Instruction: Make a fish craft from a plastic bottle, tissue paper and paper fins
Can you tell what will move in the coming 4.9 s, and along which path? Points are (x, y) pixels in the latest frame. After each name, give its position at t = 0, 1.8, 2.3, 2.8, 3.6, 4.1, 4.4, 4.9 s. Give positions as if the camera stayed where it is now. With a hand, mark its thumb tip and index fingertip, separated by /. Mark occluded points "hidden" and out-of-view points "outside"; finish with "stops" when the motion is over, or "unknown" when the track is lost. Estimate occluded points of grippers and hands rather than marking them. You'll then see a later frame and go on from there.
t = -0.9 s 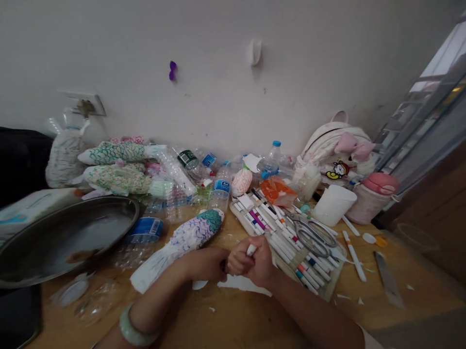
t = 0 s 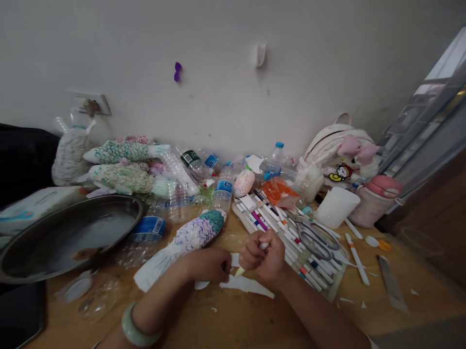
white marker with yellow tip: (250, 260) (244, 260) (244, 263) (249, 258) (256, 250) (263, 256) (279, 263) (281, 266)
left hand: (224, 281)/(227, 281) (218, 286)/(221, 287) (218, 285)/(218, 288) unknown
right hand: (255, 244)/(262, 258) (242, 255)/(251, 266) (240, 257)/(251, 268) (241, 253)/(252, 265) (254, 238)/(263, 252) (258, 247)/(272, 259) (272, 251)/(285, 266) (271, 253)/(284, 273)

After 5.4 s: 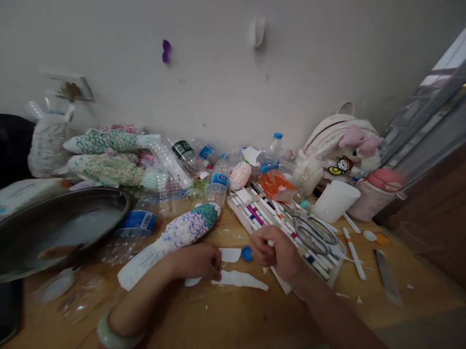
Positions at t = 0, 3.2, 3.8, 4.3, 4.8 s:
white marker with yellow tip: (269, 244) (237, 249) (240, 253) (240, 250) (243, 256)
right hand: (254, 237)/(269, 253) (230, 239)/(237, 258) (238, 234)/(246, 251) (236, 242)/(247, 254) (235, 256)/(248, 263)

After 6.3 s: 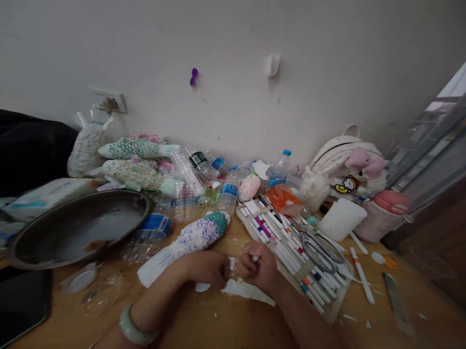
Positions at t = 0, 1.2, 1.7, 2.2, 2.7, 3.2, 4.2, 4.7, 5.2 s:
white marker with yellow tip: (252, 261) (246, 260) (244, 263) (244, 259) (246, 266) (262, 265) (258, 268) (270, 272) (263, 272)
right hand: (250, 253)/(258, 269) (245, 256)/(252, 267) (238, 260)/(248, 270) (240, 256)/(248, 267) (242, 263)/(253, 272) (254, 264)/(266, 271) (254, 270)/(266, 271) (266, 260)/(275, 264) (256, 276)/(266, 273)

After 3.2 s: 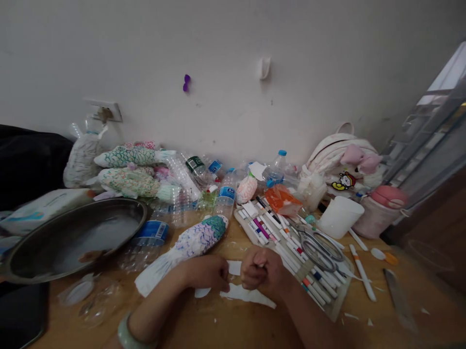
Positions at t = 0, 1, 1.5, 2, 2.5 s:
white marker with yellow tip: (259, 267) (256, 270) (268, 274) (261, 274) (263, 265)
right hand: (251, 267)/(263, 273) (252, 272)/(264, 272) (263, 262)/(273, 266) (253, 279)/(264, 275) (262, 239)/(271, 252)

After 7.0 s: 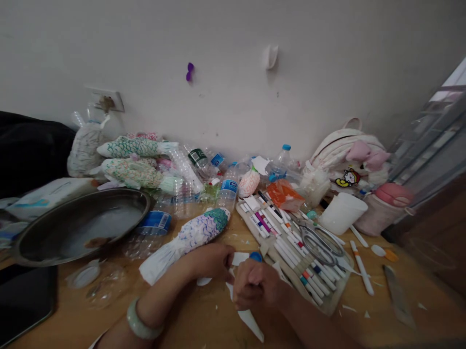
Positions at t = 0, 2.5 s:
white marker with yellow tip: (250, 288) (243, 278)
right hand: (251, 281)/(266, 285) (245, 257)/(257, 265)

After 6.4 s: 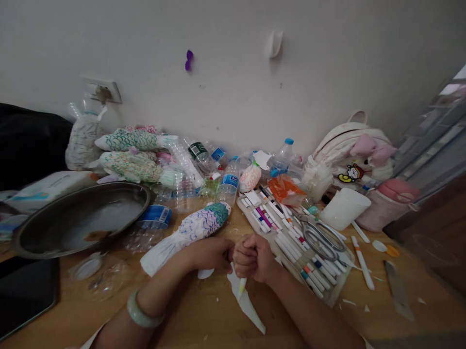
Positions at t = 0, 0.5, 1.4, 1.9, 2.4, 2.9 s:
white marker with yellow tip: (244, 275) (247, 264) (242, 257) stops
right hand: (245, 248)/(255, 255) (253, 232)/(262, 244) (245, 234)/(253, 246) (245, 234)/(252, 246) (249, 233)/(256, 245) (245, 236)/(252, 248)

